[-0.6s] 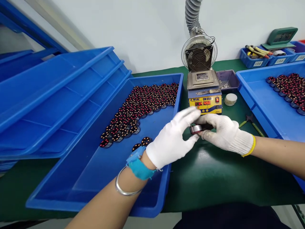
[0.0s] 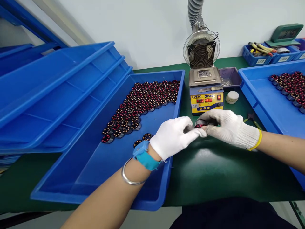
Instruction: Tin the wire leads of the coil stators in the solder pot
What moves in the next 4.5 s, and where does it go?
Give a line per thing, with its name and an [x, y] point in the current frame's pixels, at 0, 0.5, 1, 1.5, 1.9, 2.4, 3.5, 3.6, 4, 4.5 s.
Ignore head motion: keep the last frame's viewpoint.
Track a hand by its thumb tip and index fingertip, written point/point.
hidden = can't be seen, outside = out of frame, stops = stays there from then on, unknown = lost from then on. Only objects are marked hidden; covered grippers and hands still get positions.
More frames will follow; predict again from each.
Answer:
round coil stator: [200, 127] [202, 125] [201, 119] [200, 117] [201, 115] [201, 115] [206, 57] [204, 58] [205, 62] [206, 57]
left hand: [203, 132]/[191, 132] [198, 118]/[191, 130] [192, 115]/[189, 122] [205, 129]/[200, 133] [204, 121]/[200, 129] [201, 123]/[198, 133] [210, 141]/[199, 149] [210, 142]/[199, 149] [211, 146]/[201, 152] [208, 128]/[206, 134]
right hand: [203, 128]/[199, 123] [203, 123]/[202, 121] [203, 118]/[202, 116] [202, 116]/[200, 113] [203, 117]/[200, 111] [204, 117]/[200, 111] [205, 60]/[206, 53] [204, 61]/[205, 54] [205, 66]/[205, 59] [204, 57]/[205, 52]

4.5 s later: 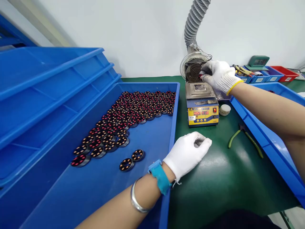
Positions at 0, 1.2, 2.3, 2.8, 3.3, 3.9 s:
round coil stator: [203, 75] [195, 118] [206, 84] [196, 118] [198, 120] [208, 77]
left hand: [211, 141]/[208, 146] [198, 126]/[194, 123] [204, 127]/[201, 129] [198, 124]/[198, 129] [200, 127]/[197, 130] [210, 134]/[204, 146]
right hand: [202, 75]/[202, 70] [194, 119]/[189, 112] [204, 81]/[207, 77] [194, 118]/[195, 111] [195, 120]/[196, 115] [206, 79]/[208, 75]

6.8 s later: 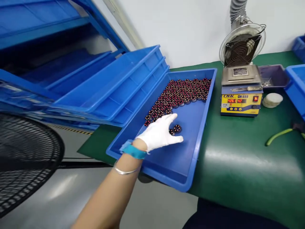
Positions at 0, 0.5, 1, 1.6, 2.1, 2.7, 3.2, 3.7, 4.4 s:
round coil stator: [177, 128] [202, 102] [236, 116] [235, 119] [239, 120] [242, 119] [243, 115] [247, 99] [244, 73]
left hand: [183, 134]/[177, 114] [201, 102]/[201, 98] [238, 123]/[233, 110] [229, 122]/[235, 111] [233, 112]/[227, 118] [236, 115]/[230, 123] [232, 108]/[226, 116] [235, 111]/[227, 118] [245, 125]/[240, 132]

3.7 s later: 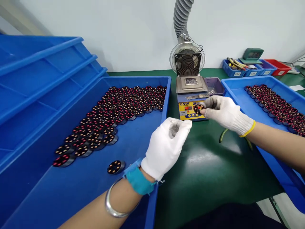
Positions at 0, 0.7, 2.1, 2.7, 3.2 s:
round coil stator: [199, 109] [193, 86] [192, 77] [191, 78] [182, 114]
left hand: [189, 123]/[185, 130] [201, 133]/[199, 140] [205, 141]/[201, 148] [206, 143]/[203, 143] [187, 119]/[182, 110]
right hand: [200, 115]/[203, 110] [196, 89]/[199, 86] [194, 78]/[197, 75] [191, 79]/[197, 75] [181, 115]/[181, 109]

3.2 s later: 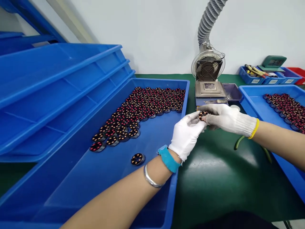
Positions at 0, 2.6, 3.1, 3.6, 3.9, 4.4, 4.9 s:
round coil stator: [203, 116] outside hidden hidden hidden hidden hidden
round coil stator: [138, 159] [138, 159] [138, 159] [164, 130] [203, 118] [206, 129] [205, 129]
right hand: [202, 117]/[201, 111] outside/[304, 140] unknown

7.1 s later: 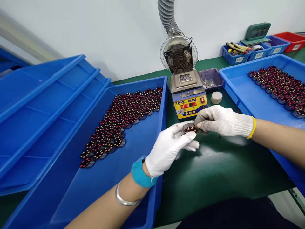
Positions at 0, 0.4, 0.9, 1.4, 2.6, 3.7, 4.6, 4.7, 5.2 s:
round coil stator: [190, 129] [189, 130] [189, 129] [187, 127] [191, 129] [193, 125] [192, 122] [192, 123] [192, 120]
left hand: [196, 133]/[194, 124] [193, 136]/[186, 122] [196, 132]/[188, 123] [194, 132]/[185, 124] [187, 135]/[188, 117] [186, 132]/[178, 139] [176, 124]/[181, 132] [175, 121]/[180, 128] [191, 126]/[188, 136]
right hand: [199, 126]/[198, 131] [198, 127]/[198, 130] [199, 125]/[198, 129] [200, 126]/[199, 129] [193, 132]/[186, 126] [194, 128]/[190, 119] [193, 126]/[191, 118] [193, 127]/[190, 118] [195, 125]/[191, 115]

